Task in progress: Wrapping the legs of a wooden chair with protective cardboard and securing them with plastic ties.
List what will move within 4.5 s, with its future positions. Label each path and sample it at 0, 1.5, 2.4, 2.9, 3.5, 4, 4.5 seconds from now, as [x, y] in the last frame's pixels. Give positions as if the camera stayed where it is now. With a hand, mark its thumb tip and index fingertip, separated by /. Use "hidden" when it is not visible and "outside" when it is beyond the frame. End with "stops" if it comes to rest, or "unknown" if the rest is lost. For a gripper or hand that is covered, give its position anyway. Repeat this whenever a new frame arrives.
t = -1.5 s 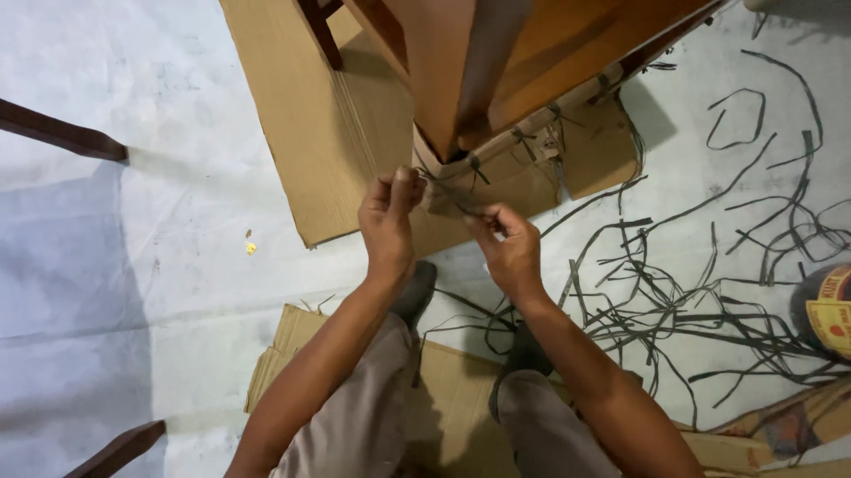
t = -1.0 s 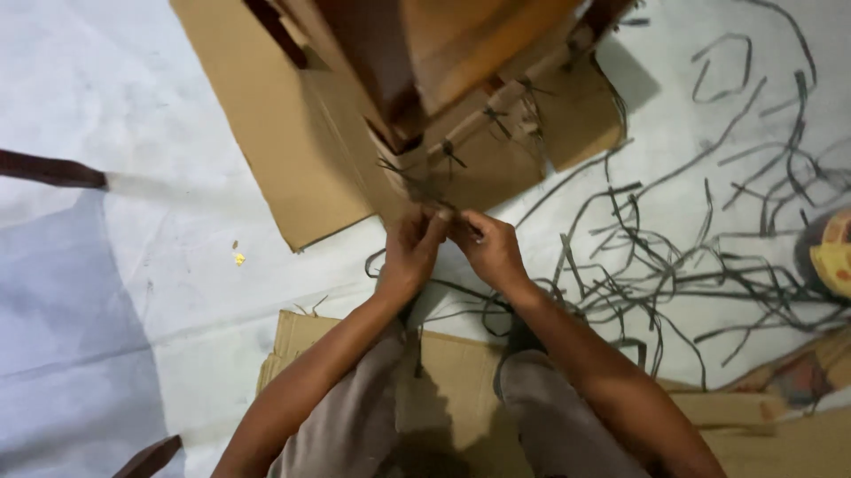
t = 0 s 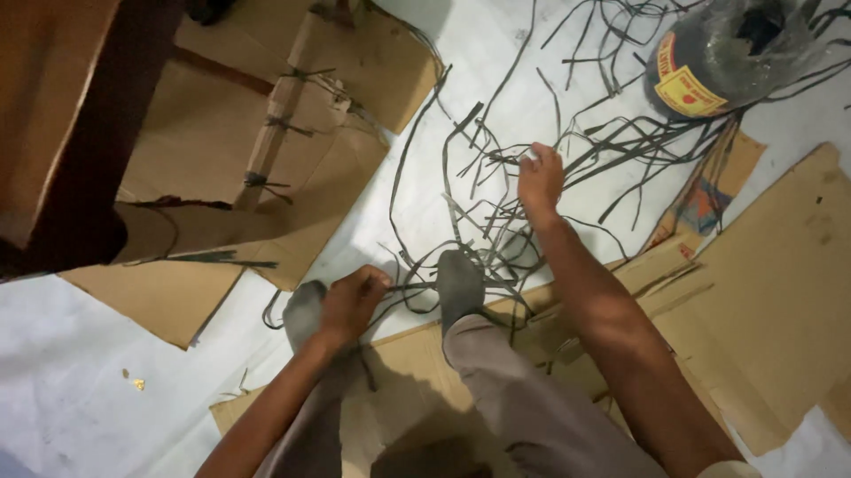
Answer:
black plastic tie: [512, 158] [444, 163] [351, 240] [285, 227] [276, 209] [163, 211] [223, 237]
left hand: [383, 283]/[382, 282] [383, 261]/[386, 259] [343, 259]/[349, 256] [164, 210]/[187, 195] [173, 166]/[192, 147] [166, 210]/[186, 206] [219, 243]/[222, 240]
right hand: [525, 157]/[532, 148] [431, 192]/[425, 167] [349, 210]/[346, 218] [274, 201]/[279, 204] [262, 197]/[253, 188] [261, 170]/[256, 169] [251, 238]/[239, 228]

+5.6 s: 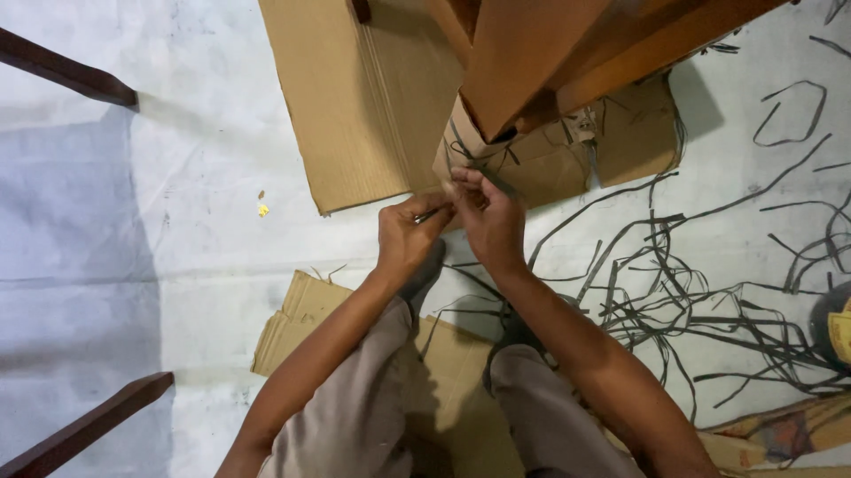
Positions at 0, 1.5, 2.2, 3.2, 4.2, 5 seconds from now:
black plastic tie: [449, 197] [450, 182] [460, 171] [467, 164] [474, 162] [464, 170]
left hand: [448, 209]/[450, 199] [419, 172]/[432, 180] [448, 189]/[452, 174] [434, 155]/[431, 155] [428, 187]/[434, 185] [443, 202]/[451, 192]
right hand: [453, 187]/[454, 175] [465, 194]/[461, 184] [467, 187]/[467, 179] [485, 179]/[482, 176] [496, 171]/[493, 161] [473, 189]/[465, 173]

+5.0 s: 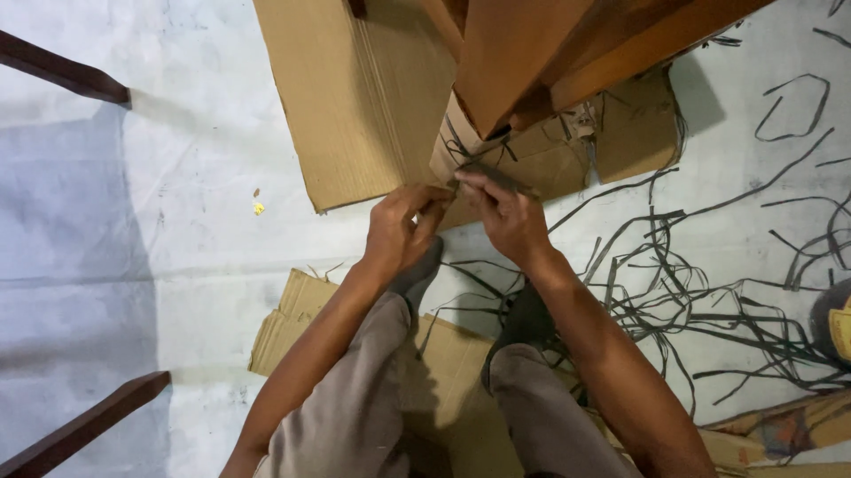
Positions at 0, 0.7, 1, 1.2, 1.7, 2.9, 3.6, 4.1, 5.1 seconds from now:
black plastic tie: [460, 173] [464, 166] [460, 166] [464, 165] [467, 162] [464, 158] [467, 153] [468, 150] [476, 153]
left hand: [439, 205]/[447, 195] [449, 171]/[447, 168] [453, 168]/[449, 165] [454, 166]/[452, 165] [452, 165]/[451, 166] [448, 171]/[454, 164] [445, 151]/[449, 151] [440, 150]/[441, 149] [460, 161]/[453, 169]
right hand: [470, 191]/[462, 175] [465, 185]/[466, 173] [469, 184]/[470, 171] [468, 182]/[470, 174] [469, 178]/[472, 175] [465, 182]/[458, 170] [470, 189]/[470, 189] [468, 193]/[469, 196] [458, 217]/[456, 216]

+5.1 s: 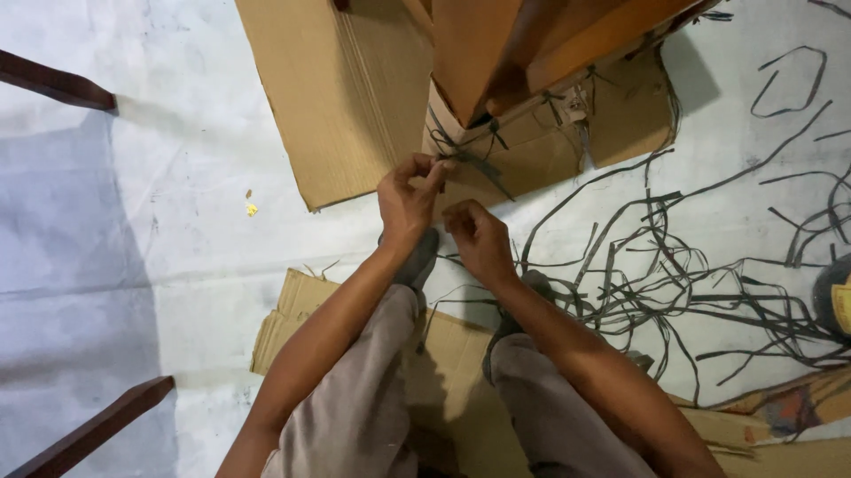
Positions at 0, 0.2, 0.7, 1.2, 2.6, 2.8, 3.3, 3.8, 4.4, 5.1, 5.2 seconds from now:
black plastic tie: [459, 155] [463, 157] [472, 142] stops
black plastic tie: hidden hidden hidden hidden [532, 238] [561, 199] [480, 152] [451, 152] [452, 185] [456, 178] [456, 178]
left hand: [447, 162]/[442, 170] [444, 164]/[439, 167] [491, 236]/[486, 234] [481, 241]/[477, 234] [435, 197]/[439, 195] [406, 159]/[408, 157] [426, 99]/[443, 94] [423, 135]/[414, 138] [444, 180]/[448, 180] [451, 179]/[457, 178] [451, 180]/[455, 179]
right hand: [450, 218]/[448, 216] [452, 225]/[454, 224] [476, 240]/[480, 235] [555, 241]/[556, 235] [533, 216]/[533, 213] [564, 162]/[570, 159] [464, 143]/[471, 130] [491, 151]/[492, 145] [464, 181]/[464, 182] [459, 194]/[460, 196] [458, 199]/[457, 197]

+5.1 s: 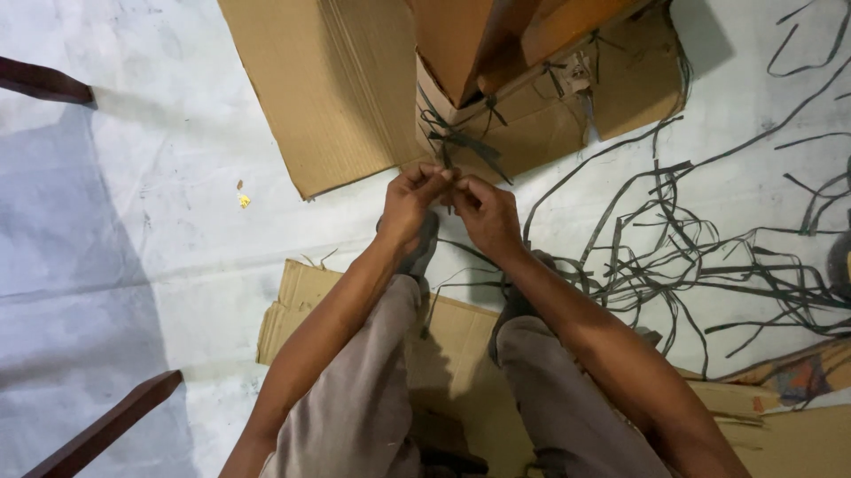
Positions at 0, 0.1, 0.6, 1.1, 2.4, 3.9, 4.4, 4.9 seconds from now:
black plastic tie: [449, 174] [449, 173] [451, 174] [450, 174] [449, 158] [449, 141] [453, 149] [451, 154]
left hand: [444, 175]/[450, 174] [444, 175]/[448, 174] [445, 175]/[452, 176] [438, 188]/[444, 187] [440, 169]/[443, 159] [422, 134]/[414, 141] [425, 160]/[433, 147] [439, 169]/[441, 159]
right hand: [453, 190]/[454, 192] [452, 196]/[451, 194] [460, 188]/[460, 185] [460, 173]/[460, 169] [457, 163]/[456, 155] [483, 145]/[480, 134] [473, 162]/[470, 152] [461, 157]/[452, 148]

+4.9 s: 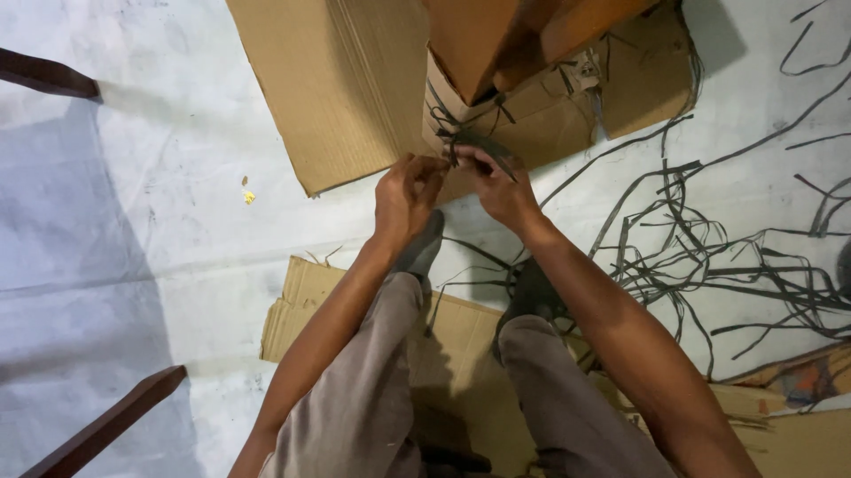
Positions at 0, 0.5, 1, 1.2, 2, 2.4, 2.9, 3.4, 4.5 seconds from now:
left hand: [439, 172]/[442, 162] [425, 147]/[435, 144] [439, 149]/[439, 147] stops

